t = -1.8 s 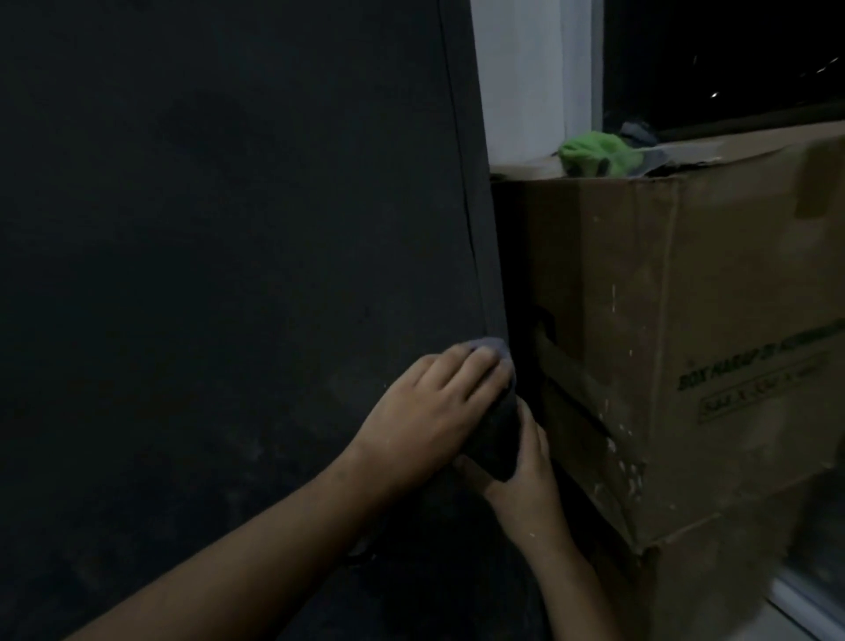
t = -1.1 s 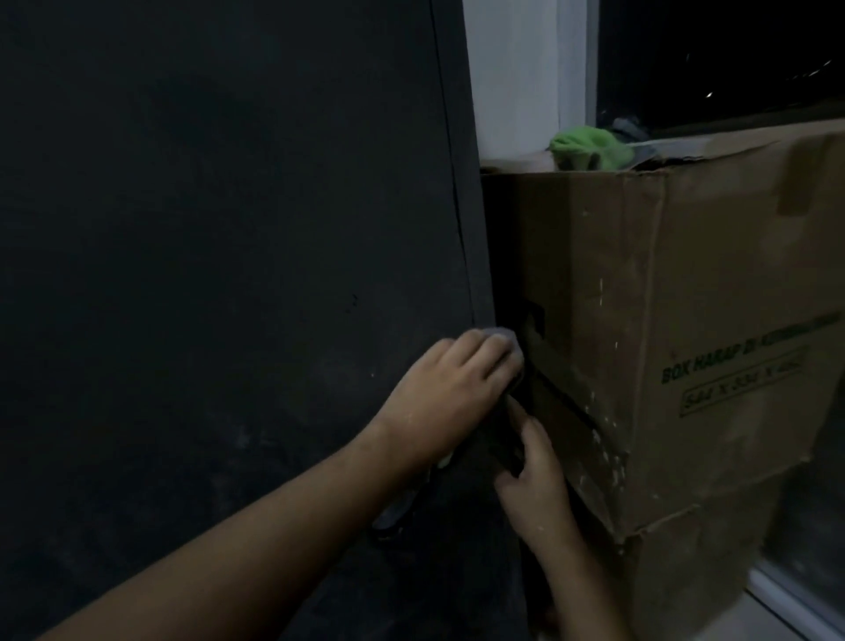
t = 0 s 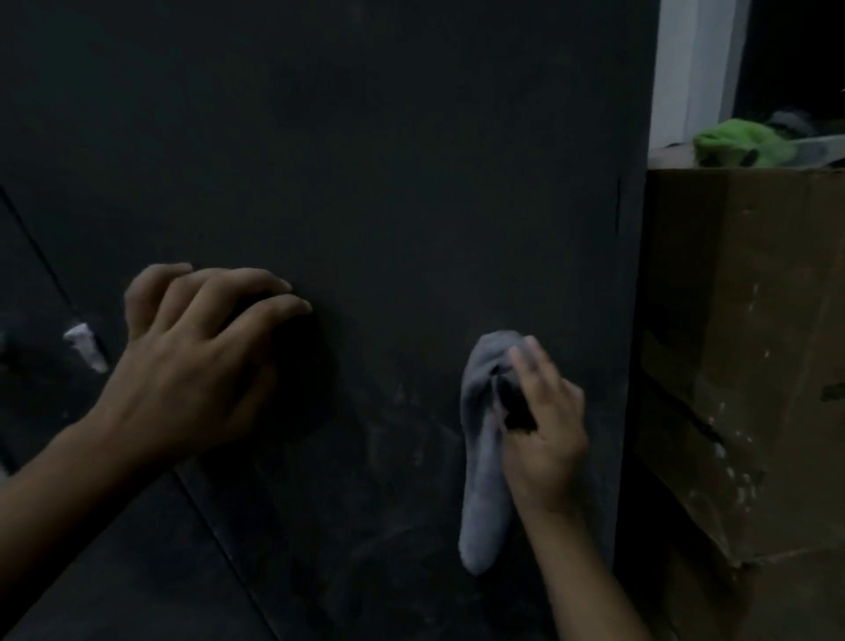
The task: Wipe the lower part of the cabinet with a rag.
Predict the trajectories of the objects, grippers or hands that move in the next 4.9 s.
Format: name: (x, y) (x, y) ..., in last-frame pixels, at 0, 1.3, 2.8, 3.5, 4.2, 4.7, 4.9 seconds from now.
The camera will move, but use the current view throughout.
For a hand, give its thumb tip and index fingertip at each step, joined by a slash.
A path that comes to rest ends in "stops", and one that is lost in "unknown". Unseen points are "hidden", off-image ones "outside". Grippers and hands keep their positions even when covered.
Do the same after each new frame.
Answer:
gray sock-like rag with black and green patches: (490, 430) (304, 546) (427, 525) (402, 578) (315, 626) (294, 636) outside
left hand: (270, 350)/(293, 299) (246, 350)/(263, 310) (236, 345)/(268, 312) (242, 343)/(268, 312) (246, 339)/(270, 312) stops
right hand: (503, 381)/(524, 348) (298, 504)/(264, 500) (446, 486)/(440, 450) (407, 550)/(390, 527) (306, 587)/(286, 581) (294, 604)/(259, 596) outside

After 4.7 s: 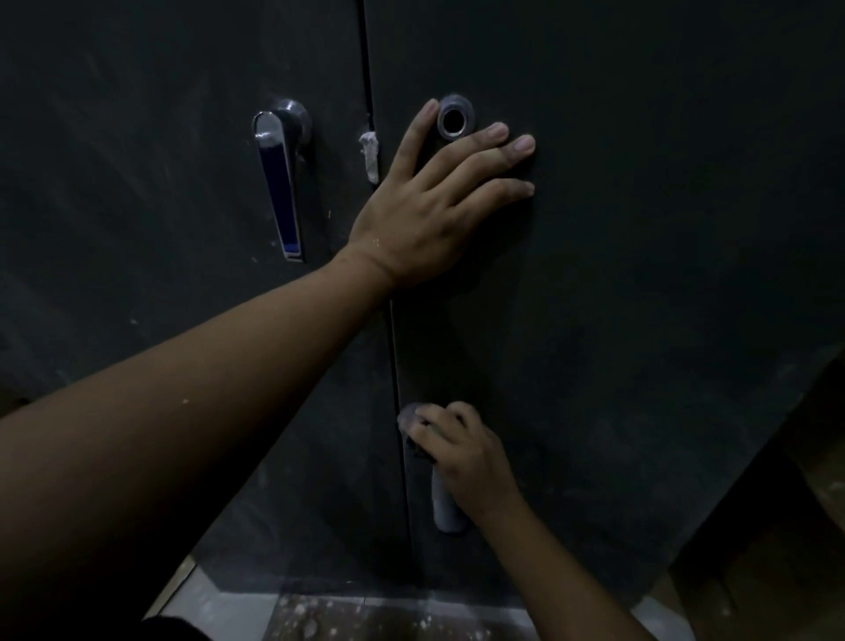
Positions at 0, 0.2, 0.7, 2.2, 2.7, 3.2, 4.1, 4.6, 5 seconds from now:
gray sock-like rag with black and green patches: (433, 459) (437, 495) (425, 466) (529, 440) (526, 367) (511, 424) (477, 468) (630, 414) (720, 466)
left hand: (485, 187)/(514, 165) (483, 188)/(514, 165) (485, 188)/(514, 167) (484, 191)/(514, 165) (486, 192)/(512, 169) (485, 193)/(513, 168) (487, 194)/(513, 169) (483, 234)/(501, 200) (674, 240)/(700, 196)
right hand: (434, 437)/(411, 420) (442, 515)/(412, 489) (424, 440)/(407, 430) (490, 436)/(463, 418) (525, 356)/(504, 322) (501, 399)/(490, 378) (488, 442)/(466, 435) (660, 385)/(665, 341) (776, 443)/(817, 435)

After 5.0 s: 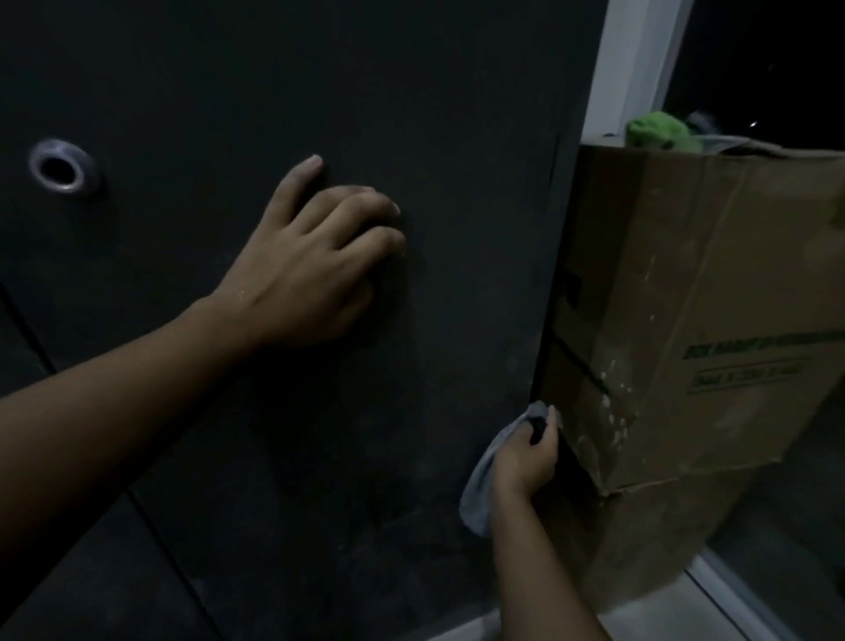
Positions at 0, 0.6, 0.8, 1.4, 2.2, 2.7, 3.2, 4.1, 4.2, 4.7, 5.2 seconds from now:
gray sock-like rag with black and green patches: (499, 453) (490, 448) (498, 441) (500, 413) (429, 365) (472, 412) (346, 269) (103, 404) (136, 433) (98, 414) (64, 394)
left hand: (369, 274)/(387, 231) (378, 289)/(380, 238) (380, 288)/(382, 235) (384, 286)/(383, 234) (382, 276)/(387, 233) (380, 338)/(398, 289) (23, 182)/(76, 141) outside outside outside outside
right hand: (530, 421)/(555, 406) (519, 402)/(543, 382) (523, 406)/(549, 387) (495, 402)/(523, 372) (421, 370)/(404, 345) (502, 361)/(520, 335) (334, 268)/(364, 222) (66, 362)/outside (103, 393)/(21, 380) (78, 331)/(9, 309) (57, 275)/outside

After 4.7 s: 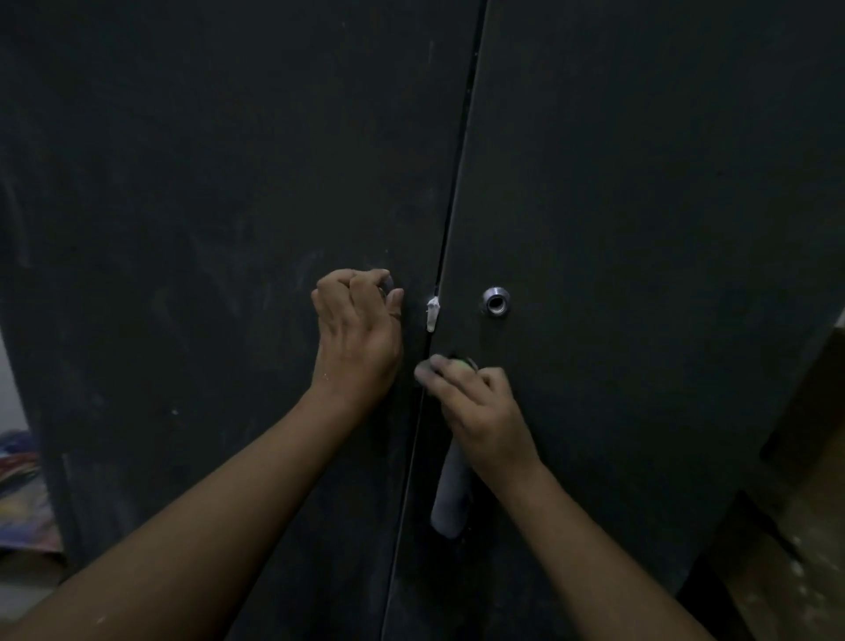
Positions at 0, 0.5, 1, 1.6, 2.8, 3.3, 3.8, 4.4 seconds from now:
gray sock-like rag with black and green patches: (454, 443) (446, 426) (499, 438) (519, 444) (585, 500) (624, 596) (635, 606) (632, 584)
left hand: (395, 291)/(378, 276) (391, 318)/(387, 278) (388, 324)/(386, 278) (388, 326)/(387, 276) (547, 437)/(568, 378) (561, 526)/(602, 465) (586, 521)/(612, 486) (589, 527)/(602, 494)
right hand: (449, 386)/(427, 366) (457, 353)/(446, 322) (523, 380)/(511, 347) (525, 381)/(509, 362) (640, 459)/(653, 442) (665, 571)/(678, 565) (684, 582)/(696, 572) (649, 576)/(661, 564)

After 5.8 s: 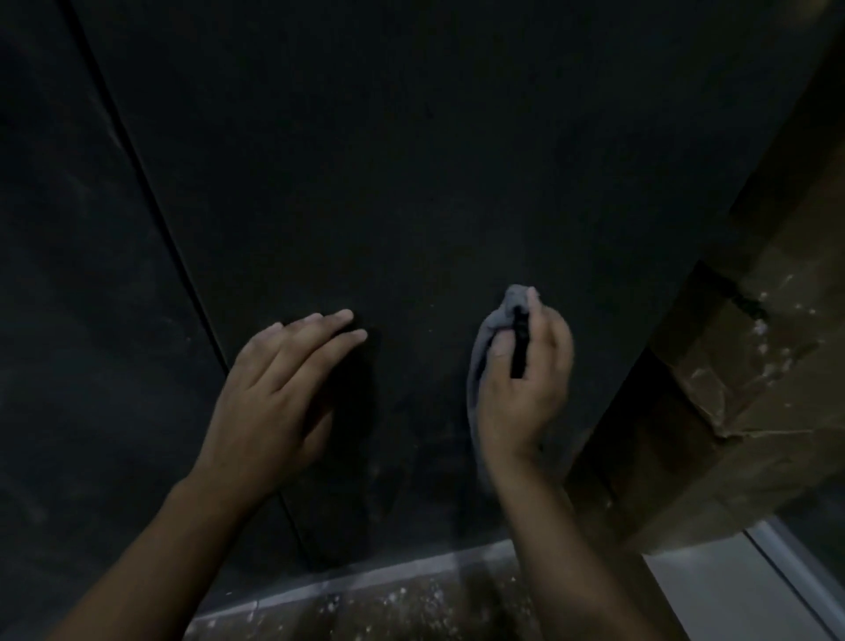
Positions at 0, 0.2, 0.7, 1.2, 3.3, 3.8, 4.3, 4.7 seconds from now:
gray sock-like rag with black and green patches: (496, 346) (421, 397) (478, 350) (376, 432) hidden hidden (551, 449) (515, 504)
left hand: (326, 391)/(354, 326) (326, 374)/(351, 329) (320, 373)/(348, 340) (302, 362)/(318, 336) (475, 457)/(497, 417) (473, 459)/(493, 418) (472, 455)/(493, 415) (475, 455)/(500, 404)
right hand: (510, 331)/(533, 298) (389, 396)/(379, 348) (496, 313)/(529, 270) (371, 411)/(340, 376) unknown

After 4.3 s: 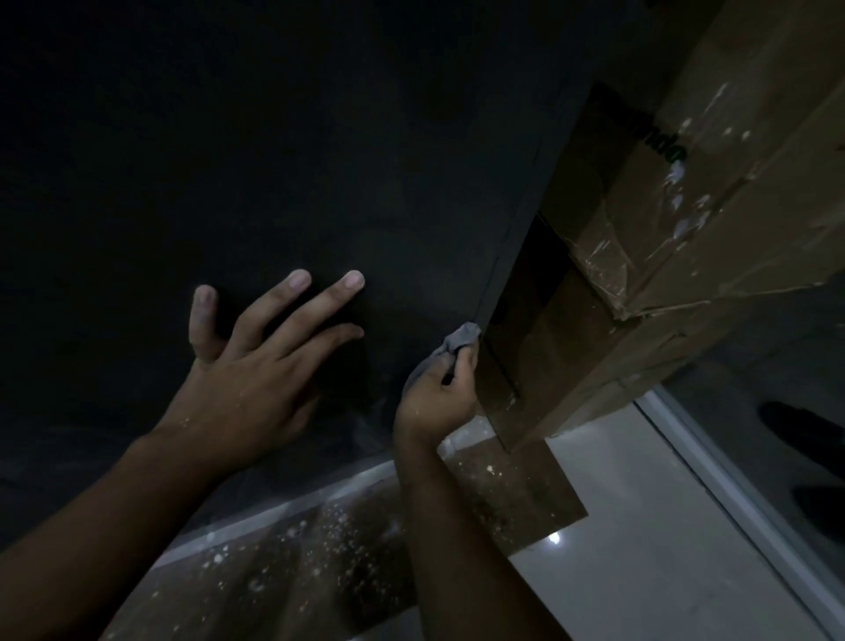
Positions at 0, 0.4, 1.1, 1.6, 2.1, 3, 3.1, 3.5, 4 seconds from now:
gray sock-like rag with black and green patches: (440, 359) (405, 425) (320, 446) (274, 439) (33, 484) (42, 495) (91, 500) (204, 527) (364, 451)
left hand: (311, 389)/(345, 331) (316, 388)/(349, 314) (276, 410)/(302, 367) (27, 439)/(98, 370) outside outside outside outside/(20, 379) (139, 435)/(176, 396)
right hand: (448, 354)/(463, 335) (442, 385)/(432, 383) (346, 408)/(349, 394) (299, 410)/(290, 404) (30, 444)/(34, 435) (76, 492)/(20, 473) (132, 522)/(58, 500) (196, 491)/(176, 473) (390, 426)/(377, 414)

